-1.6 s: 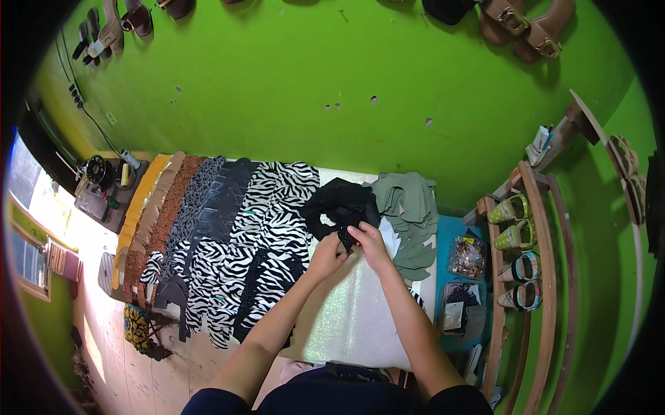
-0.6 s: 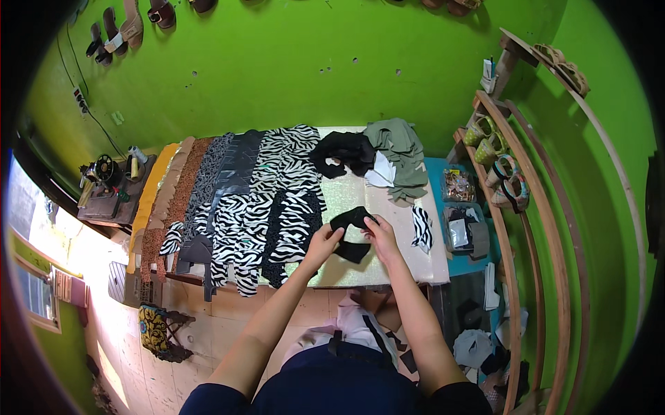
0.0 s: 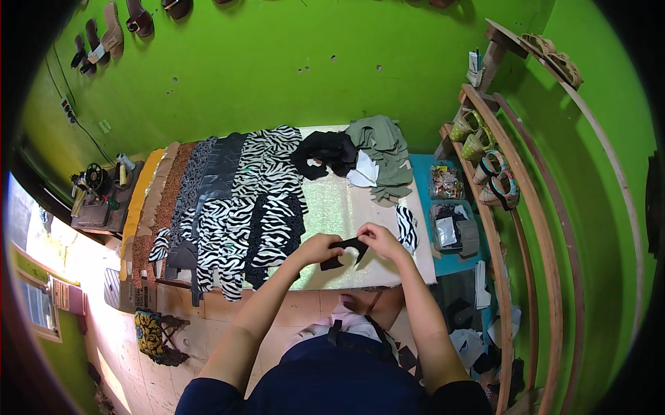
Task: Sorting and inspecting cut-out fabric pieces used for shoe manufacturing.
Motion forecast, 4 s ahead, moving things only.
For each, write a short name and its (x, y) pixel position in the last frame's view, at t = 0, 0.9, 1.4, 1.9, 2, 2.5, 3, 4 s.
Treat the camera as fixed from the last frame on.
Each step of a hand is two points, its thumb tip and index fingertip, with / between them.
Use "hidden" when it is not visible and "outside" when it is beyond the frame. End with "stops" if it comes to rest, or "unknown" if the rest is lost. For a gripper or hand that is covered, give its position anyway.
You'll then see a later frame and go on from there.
black U-shaped fabric piece: (350, 244) (351, 234) (351, 234) (351, 234) (351, 234) (351, 234) (348, 236) (274, 263)
zebra-print fabric strip: (406, 227) (401, 224) (374, 225) (347, 226) (345, 228) (347, 234) (348, 234) (276, 260)
left hand: (343, 251)/(341, 248) (349, 230)/(345, 217) (370, 227)/(367, 215) (335, 229)/(331, 231) (334, 233)/(329, 234) (334, 239)/(329, 238) (336, 236)/(337, 226) (263, 264)/(255, 258)
right hand: (360, 238)/(358, 235) (394, 226)/(409, 214) (379, 224)/(380, 215) (360, 227)/(362, 221) (357, 229)/(360, 223) (360, 233)/(364, 222) (358, 239)/(363, 231) (290, 260)/(292, 250)

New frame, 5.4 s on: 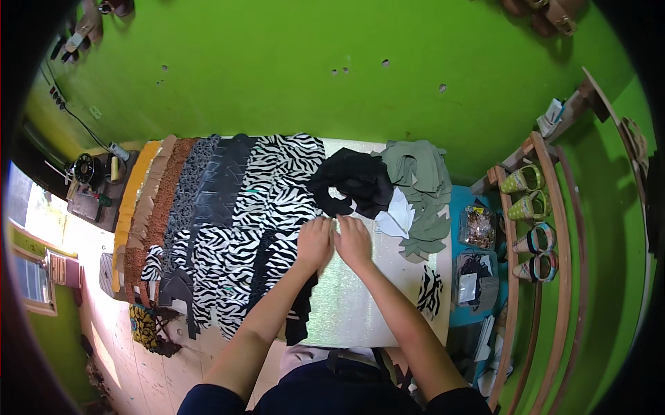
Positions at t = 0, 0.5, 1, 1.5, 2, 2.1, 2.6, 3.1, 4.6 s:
black U-shaped fabric piece: (335, 207) (340, 210) (365, 238) (353, 308) (363, 324) (367, 318) (381, 290) stops
left hand: (329, 234)/(330, 220) (333, 221)/(331, 206) (370, 271)/(365, 249) (339, 311)/(349, 298) (361, 332)/(359, 310) (362, 324)/(360, 309) (356, 289)/(347, 274) (365, 304)/(371, 285) (364, 297)/(367, 276)
right hand: (337, 232)/(341, 216) (345, 216)/(345, 213) (373, 231)/(365, 234) (377, 303)/(384, 276) (369, 316)/(368, 309) (372, 314)/(371, 308) (386, 283)/(388, 271) (371, 310)/(371, 293) (368, 299)/(381, 276)

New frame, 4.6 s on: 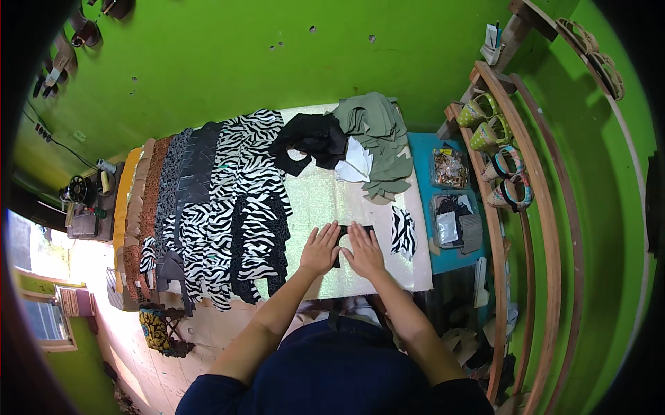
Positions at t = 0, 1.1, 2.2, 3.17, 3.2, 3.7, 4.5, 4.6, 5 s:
black U-shaped fabric piece: (346, 231) (346, 231) (346, 231) (349, 237) (348, 237) (290, 264) (259, 274) (262, 275) (253, 275)
zebra-print fabric strip: (403, 230) (400, 223) (350, 229) (349, 232) (348, 232) (292, 257) (261, 269) (263, 270) (254, 270)
left hand: (339, 248)/(338, 227) (345, 244)/(340, 226) (338, 233)/(335, 234) (334, 235)/(330, 227) (334, 236)/(331, 228) (278, 264)/(272, 262) (248, 274)/(242, 259) (252, 272)/(247, 257) (290, 242)/(288, 226)
right hand: (343, 249)/(352, 226) (389, 230)/(404, 219) (359, 235)/(365, 230) (357, 239)/(365, 235) (357, 239)/(365, 235) (306, 261)/(316, 238) (276, 271)/(279, 268) (277, 272)/(278, 269) (310, 238)/(311, 230)

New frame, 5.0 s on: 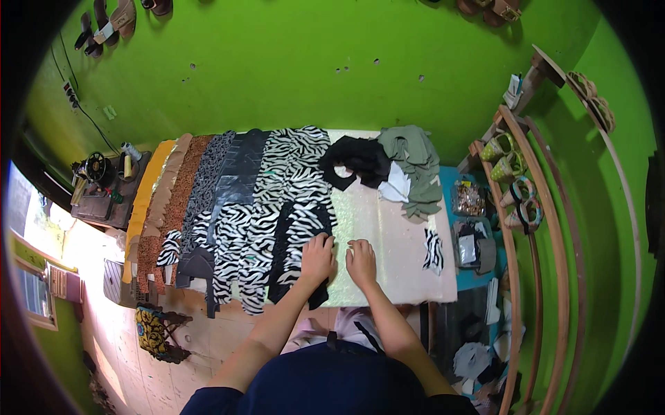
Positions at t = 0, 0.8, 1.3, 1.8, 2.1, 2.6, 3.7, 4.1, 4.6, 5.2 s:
black U-shaped fabric piece: hidden (377, 148) (373, 172) (374, 250) (389, 252) stops
zebra-print fabric strip: hidden hidden hidden (433, 251) (433, 251) (427, 243) (421, 243) (427, 241) (423, 242) (403, 238)
left hand: (330, 253)/(331, 237) (368, 182)/(364, 168) (367, 182)/(364, 179) (360, 251)/(357, 246) (364, 252)/(360, 246) (392, 252)/(390, 243) (405, 237)/(403, 236) (413, 238)/(410, 238) (413, 240)/(410, 238) (388, 238)/(385, 237)
right hand: (349, 250)/(351, 243) (369, 167)/(373, 171) (394, 177)/(409, 160) (376, 249)/(377, 246) (394, 251)/(399, 245) (423, 254)/(431, 243) (417, 240)/(419, 236) (425, 231)/(427, 231) (421, 232)/(415, 234) (402, 243)/(400, 238)

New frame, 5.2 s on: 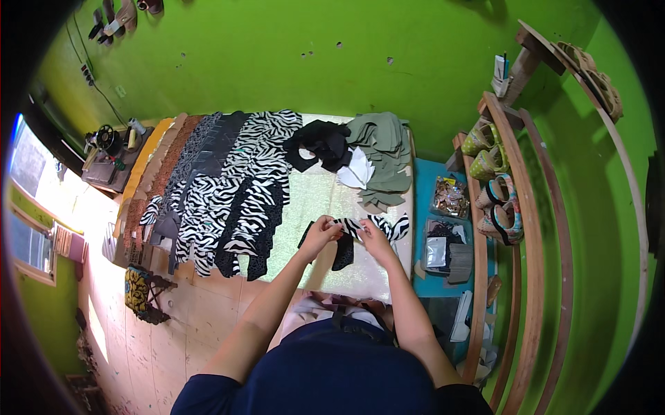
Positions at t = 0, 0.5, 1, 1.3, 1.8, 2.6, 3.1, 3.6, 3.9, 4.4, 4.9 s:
black U-shaped fabric piece: (332, 238) (332, 238) (332, 238) (328, 238) (267, 250) (239, 254) stops
zebra-print fabric strip: (350, 225) (326, 234) (328, 234) (330, 235) (267, 245) (234, 247) stops
bundle of black fabric pieces: (323, 142) (323, 142) (323, 142) (323, 142) (323, 142) (323, 142) (323, 142) (320, 143) (319, 150) (322, 143) (345, 158)
left hand: (339, 223)/(337, 223) (318, 237)/(312, 236) (319, 238)/(316, 224) (317, 238)/(318, 230) (257, 247)/(249, 237) (242, 267)/(241, 249) (282, 231)/(284, 213) (310, 161)/(306, 133) (315, 163)/(312, 133) (311, 133)/(310, 110) (329, 143)/(330, 117)
right hand: (355, 232)/(356, 227) (340, 238)/(342, 233) (342, 244)/(341, 233) (342, 243)/(348, 233) (287, 252)/(294, 240) (254, 265)/(252, 251) (295, 227)/(302, 212) (328, 155)/(331, 123) (326, 154)/(319, 132) (331, 130)/(323, 115) (358, 139)/(352, 123)

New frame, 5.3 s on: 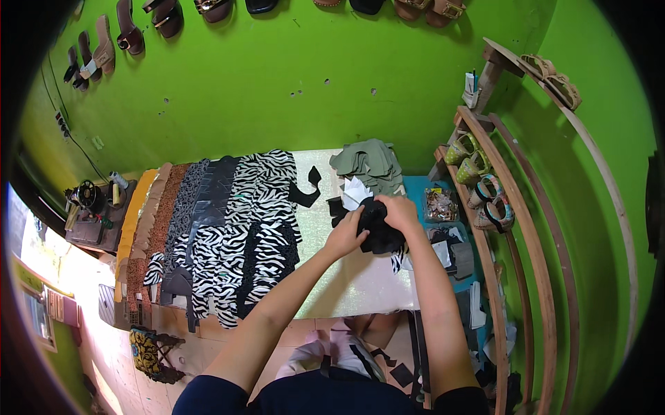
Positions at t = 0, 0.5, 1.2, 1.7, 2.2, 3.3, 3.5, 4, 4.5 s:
bundle of black fabric pieces: (378, 226) (377, 192) stops
black U-shaped fabric piece: (337, 211) (343, 218) (342, 214) (327, 225) (328, 251) (347, 257) (345, 255) (341, 257) (340, 259)
left hand: (366, 231)/(360, 204) (339, 205)/(337, 187) (332, 207)/(330, 204) (334, 233)/(324, 222) (320, 250)/(320, 246) (340, 252)/(337, 236) (334, 251)/(329, 237) (327, 267)/(312, 257) (324, 289)/(316, 275)
right hand: (386, 210)/(376, 200) (391, 181)/(382, 167) (356, 205)/(355, 176) (331, 216)/(332, 212) (332, 253)/(329, 234) (395, 246)/(408, 238) (398, 244)/(405, 236) (376, 243)/(375, 228) (334, 275)/(326, 263)

